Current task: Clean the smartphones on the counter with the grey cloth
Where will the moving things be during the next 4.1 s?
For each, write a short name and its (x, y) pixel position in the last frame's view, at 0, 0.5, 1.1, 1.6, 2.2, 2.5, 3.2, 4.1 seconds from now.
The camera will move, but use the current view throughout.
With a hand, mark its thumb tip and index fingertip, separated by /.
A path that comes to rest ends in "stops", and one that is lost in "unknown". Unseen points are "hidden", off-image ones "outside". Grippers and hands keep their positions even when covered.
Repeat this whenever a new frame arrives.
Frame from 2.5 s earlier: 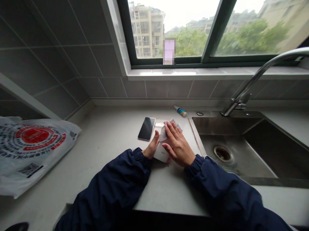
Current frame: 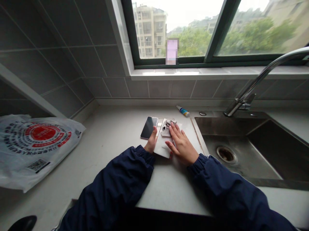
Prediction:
white-backed smartphone: (165, 139) (163, 136) (162, 135) (160, 133) (160, 132) (162, 133) (165, 139) (165, 144)
grey cloth: (168, 129) (164, 136) (163, 141) (160, 140) (161, 139) (163, 138) (170, 128) (168, 132)
left hand: (156, 127)/(173, 129) (152, 126)/(171, 129) (151, 126)/(169, 128) (147, 125)/(167, 128) (146, 125)/(168, 130) (149, 126)/(170, 130) (157, 126)/(174, 129) (159, 128)/(172, 127)
right hand: (166, 142)/(169, 125) (161, 151)/(160, 132) (160, 157)/(155, 138) (159, 163)/(153, 146) (158, 163)/(151, 145) (158, 160)/(154, 138) (164, 143)/(170, 124) (162, 150)/(160, 130)

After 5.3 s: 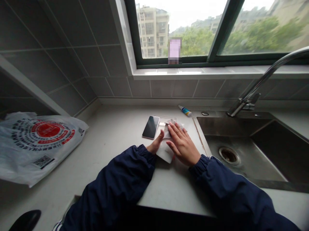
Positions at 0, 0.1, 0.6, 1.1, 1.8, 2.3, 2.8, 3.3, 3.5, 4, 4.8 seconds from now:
white-backed smartphone: (168, 146) (168, 145) (167, 140) (164, 134) (164, 133) (164, 136) (167, 145) (167, 142) (167, 142) (166, 143) (161, 132)
grey cloth: (172, 130) (172, 129) (170, 129) (165, 138) (165, 140) (168, 131) (172, 129) (168, 130) (168, 129) (168, 129) (160, 141)
left hand: (164, 128)/(176, 127) (165, 128)/(175, 126) (161, 125)/(175, 126) (154, 124)/(172, 127) (153, 124)/(172, 126) (155, 124)/(173, 125) (162, 127)/(174, 128) (158, 126)/(175, 132) (159, 125)/(174, 127) (160, 127)/(175, 126) (148, 124)/(170, 129)
right hand: (167, 141)/(167, 124) (168, 140)/(169, 123) (168, 141)/(169, 125) (163, 152)/(159, 136) (164, 149)/(158, 141) (166, 143)/(167, 130) (168, 141)/(168, 124) (169, 141)/(167, 126) (168, 141)/(169, 126) (165, 146)/(166, 127) (160, 164)/(153, 148)

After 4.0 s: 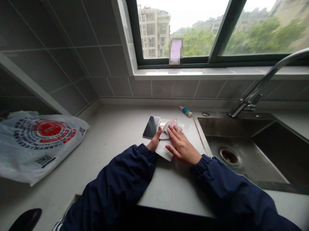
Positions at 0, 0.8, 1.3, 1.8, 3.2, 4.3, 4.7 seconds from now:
white-backed smartphone: (167, 144) (162, 133) (165, 134) (167, 142) (164, 133) (168, 144) (170, 145)
grey cloth: (168, 130) (161, 141) (162, 141) (168, 133) (163, 141) (171, 129) (172, 130)
left hand: (161, 127)/(176, 126) (149, 124)/(170, 130) (152, 124)/(174, 129) (158, 126)/(173, 126) (151, 123)/(172, 129) (163, 126)/(178, 132) (165, 130)/(177, 131)
right hand: (166, 146)/(167, 127) (161, 164)/(154, 148) (160, 158)/(155, 140) (164, 147)/(164, 129) (161, 162)/(154, 146) (170, 139)/(175, 121) (170, 139)/(173, 121)

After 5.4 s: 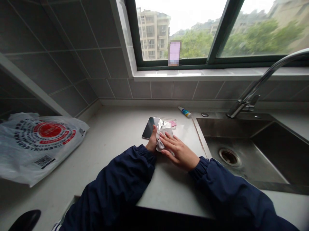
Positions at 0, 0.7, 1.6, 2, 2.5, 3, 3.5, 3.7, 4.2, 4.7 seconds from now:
white-backed smartphone: (164, 133) (156, 131) (162, 128) (168, 130) (171, 130) (171, 130) (171, 130) (171, 130) (170, 129) (172, 123)
grey cloth: (165, 140) (164, 140) (171, 146) (173, 149) (178, 147) (177, 147) (176, 148) (176, 148) (177, 148) (178, 143)
left hand: (154, 124)/(171, 129) (144, 123)/(165, 123) (163, 129)/(160, 121) (159, 124)/(161, 122) (156, 124)/(163, 136) (155, 133)/(158, 129) (155, 130)/(151, 120) (156, 131)/(151, 120) (157, 133)/(149, 120) (156, 134)/(148, 118)
right hand: (163, 151)/(157, 138) (171, 145)/(166, 143) (166, 145)/(165, 139) (171, 136)/(171, 141) (173, 134)/(174, 139) (171, 140)/(171, 133) (172, 141)/(171, 133) (173, 141)/(171, 134) (172, 141)/(173, 134) (174, 134)/(173, 135)

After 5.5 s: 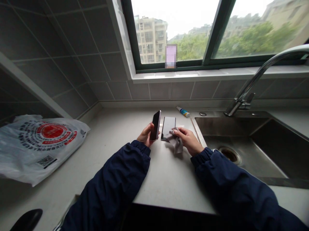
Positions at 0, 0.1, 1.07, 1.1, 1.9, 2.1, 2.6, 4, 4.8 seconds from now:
black-screen smartphone with pink edge: (156, 125) (157, 125) (162, 136) (162, 136) (165, 140) (165, 141) (165, 141) (165, 143) (164, 143)
grey cloth: (176, 141) (175, 140) (165, 128) (164, 130) (167, 129) (168, 128) (166, 132) (165, 136) (165, 136)
right hand: (173, 130)/(172, 132) (173, 129)/(173, 130) (169, 142)/(168, 122) (169, 141)/(167, 122) (166, 141)/(168, 123) (166, 140)/(169, 122) (161, 150)/(161, 130) (164, 143)/(164, 127) (165, 143)/(164, 128)

